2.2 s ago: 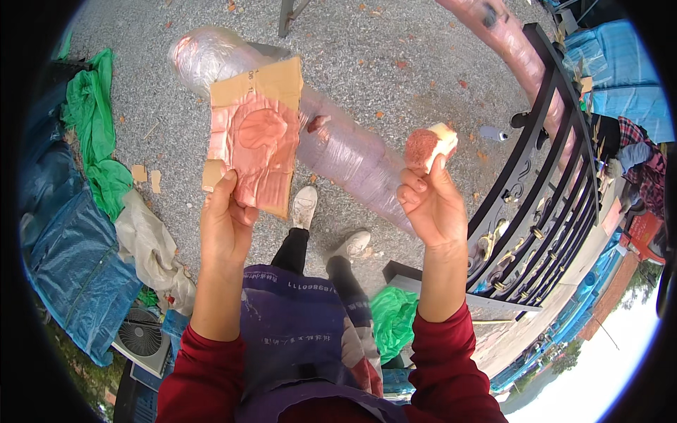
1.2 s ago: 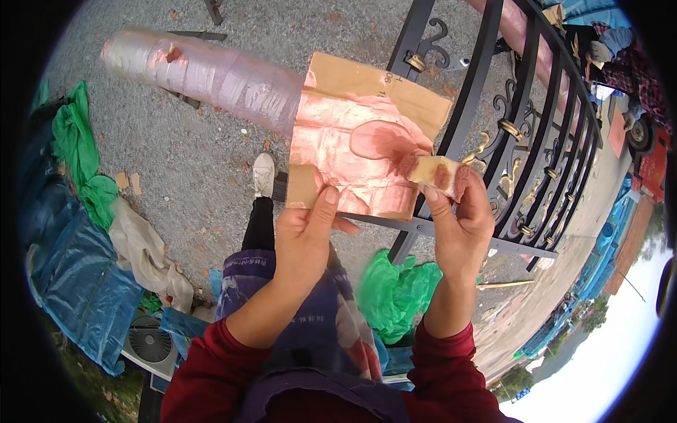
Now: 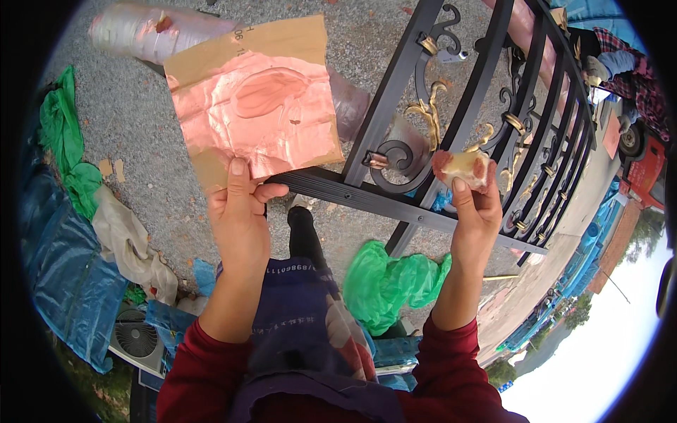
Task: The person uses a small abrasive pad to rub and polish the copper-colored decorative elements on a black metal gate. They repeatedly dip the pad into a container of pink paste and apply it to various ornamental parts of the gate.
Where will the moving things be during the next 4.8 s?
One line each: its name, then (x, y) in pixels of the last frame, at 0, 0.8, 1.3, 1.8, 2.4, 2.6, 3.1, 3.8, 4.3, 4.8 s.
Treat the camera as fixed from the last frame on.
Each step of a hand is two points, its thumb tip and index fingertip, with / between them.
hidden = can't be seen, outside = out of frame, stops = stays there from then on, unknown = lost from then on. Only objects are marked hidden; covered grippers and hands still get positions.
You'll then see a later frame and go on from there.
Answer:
cardboard palette with pink paste: (257, 103) (265, 115) (269, 114) (269, 114) (268, 116) (269, 111) (412, 134) (316, 76) (282, 92) (283, 92)
small stained yellow sponge pad: (461, 168) (414, 172) (398, 164) (402, 182) (420, 169) (415, 166) (475, 175) (500, 149) (428, 125) (433, 119)
left hand: (239, 164)/(256, 163) (249, 170)/(260, 165) (247, 175)/(260, 168) (247, 172)/(261, 168) (246, 175)/(258, 167) (248, 171)/(263, 166) (381, 189)/(391, 202) (288, 134)/(309, 142) (250, 146)/(267, 146) (252, 148)/(269, 147)
right hand: (453, 184)/(461, 161) (416, 177)/(418, 169) (409, 170)/(413, 162) (406, 179)/(408, 167) (420, 172)/(421, 164) (418, 176)/(424, 164) (466, 190)/(480, 165) (495, 158)/(499, 141) (434, 128)/(438, 116) (434, 125)/(441, 116)

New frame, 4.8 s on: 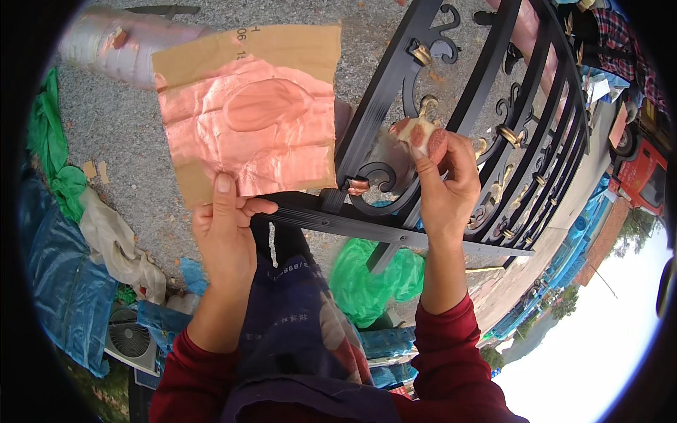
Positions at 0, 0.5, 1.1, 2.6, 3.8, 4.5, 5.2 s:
cardboard palette with pink paste: (250, 114) (253, 113) (255, 113) (366, 134) (251, 127) (246, 117) (256, 102)
small stained yellow sponge pad: (420, 137) (420, 132) (422, 158) (448, 165) (420, 175) (439, 131) (461, 142)
left hand: (220, 181)/(238, 179) (221, 180)/(236, 172) (222, 181)/(238, 176) (337, 209)/(355, 214) (228, 190)/(247, 192) (218, 188)/(233, 179) (217, 173)/(233, 167)
right hand: (421, 144)/(430, 134) (424, 149)/(435, 134) (440, 162)/(443, 144) (435, 190)/(449, 165) (441, 180)/(435, 164) (439, 150)/(445, 138) (452, 159)/(455, 154)

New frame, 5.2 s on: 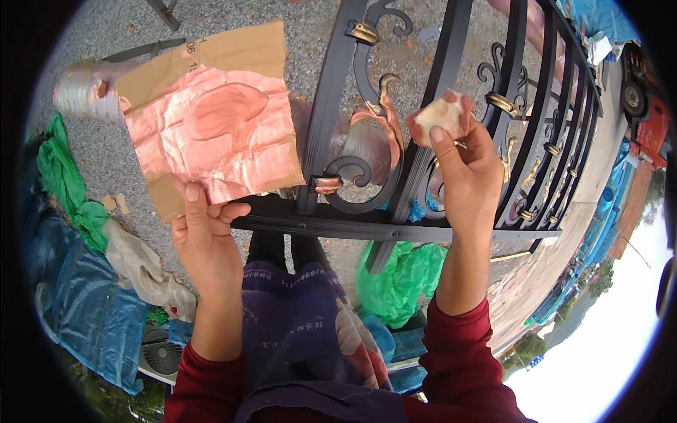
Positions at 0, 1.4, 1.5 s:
cardboard palette with pink paste: (212, 121) (205, 94) (205, 93)
small stained yellow sponge pad: (440, 118) (409, 77) (408, 77)
left hand: (187, 190)/(200, 183) (173, 162)/(190, 155) (172, 161)/(189, 154)
right hand: (431, 139)/(437, 133) (410, 95)/(421, 85) (416, 94)/(427, 84)

